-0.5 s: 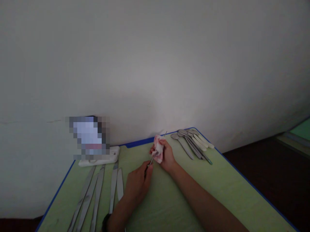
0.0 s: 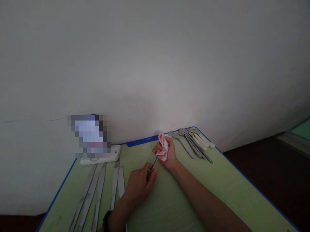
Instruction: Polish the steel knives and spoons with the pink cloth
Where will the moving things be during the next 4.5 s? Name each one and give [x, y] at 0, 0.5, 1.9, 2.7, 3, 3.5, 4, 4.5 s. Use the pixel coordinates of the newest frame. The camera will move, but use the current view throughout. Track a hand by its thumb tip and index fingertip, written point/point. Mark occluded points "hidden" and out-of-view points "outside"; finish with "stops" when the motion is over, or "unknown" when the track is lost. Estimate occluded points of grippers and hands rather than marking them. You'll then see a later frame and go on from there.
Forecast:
steel table knife: [156, 160] [157, 163] [159, 163] [161, 156] [160, 151] [156, 146] [156, 147] [158, 146]
pink and white cloth: [163, 147] [166, 144] [170, 143] [164, 145] [162, 145] [154, 151] stops
left hand: [154, 169]/[153, 172] [155, 173]/[152, 179] [154, 173]/[151, 184] [155, 169]/[154, 178] [152, 166]/[154, 174] [151, 164]/[154, 168] [151, 166]/[154, 173] [153, 167]/[155, 174]
right hand: [164, 136]/[163, 142] [169, 133]/[166, 139] [175, 132]/[171, 136] [167, 132]/[163, 141] [165, 132]/[160, 141] [151, 143]/[154, 157] [151, 143]/[154, 157] [153, 144]/[154, 154]

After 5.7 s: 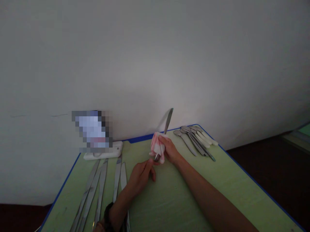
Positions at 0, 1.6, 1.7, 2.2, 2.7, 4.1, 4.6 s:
steel table knife: [164, 137] [160, 139] [160, 139] [160, 143] [157, 148] [157, 151] [157, 154]
pink and white cloth: [158, 147] hidden [153, 151] [157, 145] [154, 150] [156, 149] [158, 147]
left hand: [153, 158]/[158, 169] [153, 158]/[153, 166] [152, 157]/[153, 166] [151, 158]/[151, 168] [156, 163]/[157, 166] [157, 169]/[157, 169] [153, 171]/[157, 169]

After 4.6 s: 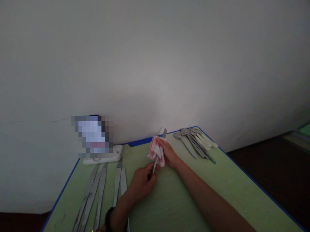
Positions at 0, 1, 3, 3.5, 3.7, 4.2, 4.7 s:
steel table knife: [157, 157] [157, 161] [156, 168] [156, 167] [157, 167] [154, 168] [154, 169]
pink and white cloth: [157, 151] [158, 150] [159, 149] [161, 147] [162, 146] [158, 150] [155, 152]
left hand: [153, 175]/[157, 173] [155, 173]/[158, 176] [157, 169]/[153, 179] [158, 171]/[153, 179] [158, 171]/[153, 180] [157, 168]/[153, 181] [155, 169]/[153, 182]
right hand: [157, 138]/[156, 147] [157, 138]/[157, 145] [161, 133]/[157, 142] [164, 131]/[158, 139] [166, 130]/[160, 137] [157, 136]/[157, 144] [156, 136]/[155, 145]

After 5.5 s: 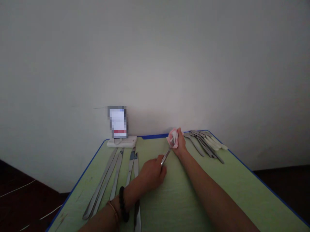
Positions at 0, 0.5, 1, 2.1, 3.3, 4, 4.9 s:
steel table knife: [165, 159] [165, 154] [164, 147] [166, 144] [160, 142] [161, 148] [161, 156]
pink and white cloth: [168, 138] [169, 137] hidden [167, 140] [159, 153] [159, 151] [164, 144]
left hand: [163, 167]/[164, 162] [162, 172]/[164, 166] [159, 161]/[162, 160] [159, 161]/[160, 163] [160, 159]/[161, 171] [156, 169]/[159, 171] [161, 163]/[159, 173]

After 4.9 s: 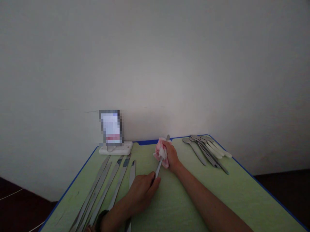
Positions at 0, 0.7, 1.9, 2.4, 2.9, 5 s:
steel table knife: [159, 166] [155, 166] [159, 170] [158, 170] [162, 172] [161, 174]
pink and white cloth: [162, 152] [156, 157] [162, 152] [162, 152] [167, 148] [165, 151]
left hand: [159, 176]/[156, 187] [157, 172]/[154, 182] [158, 178]/[156, 192] [158, 178]/[154, 194] [161, 183]/[155, 196] [162, 189]/[156, 195]
right hand: [163, 140]/[162, 147] [153, 146]/[154, 157] [161, 140]/[158, 150] [162, 138]/[159, 149] [168, 133]/[167, 141] [163, 138]/[163, 145]

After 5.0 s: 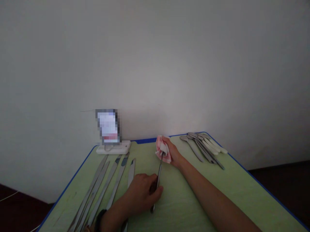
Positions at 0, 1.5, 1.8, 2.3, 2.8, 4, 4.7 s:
steel table knife: [159, 171] [161, 174] [157, 168] [161, 171] [153, 166] [161, 172] [162, 171]
pink and white cloth: [163, 149] [167, 148] [159, 152] [169, 144] [155, 157] [167, 145] [170, 143]
left hand: [160, 185]/[154, 191] [159, 187]/[152, 196] [157, 176]/[152, 190] [162, 185]/[154, 197] [155, 170]/[152, 186] [162, 184]/[155, 196] [159, 184]/[152, 196]
right hand: [161, 136]/[161, 143] [168, 132]/[164, 139] [159, 140]/[155, 150] [172, 130]/[168, 137] [154, 143]/[156, 153] [172, 129]/[166, 139] [174, 130]/[171, 135]

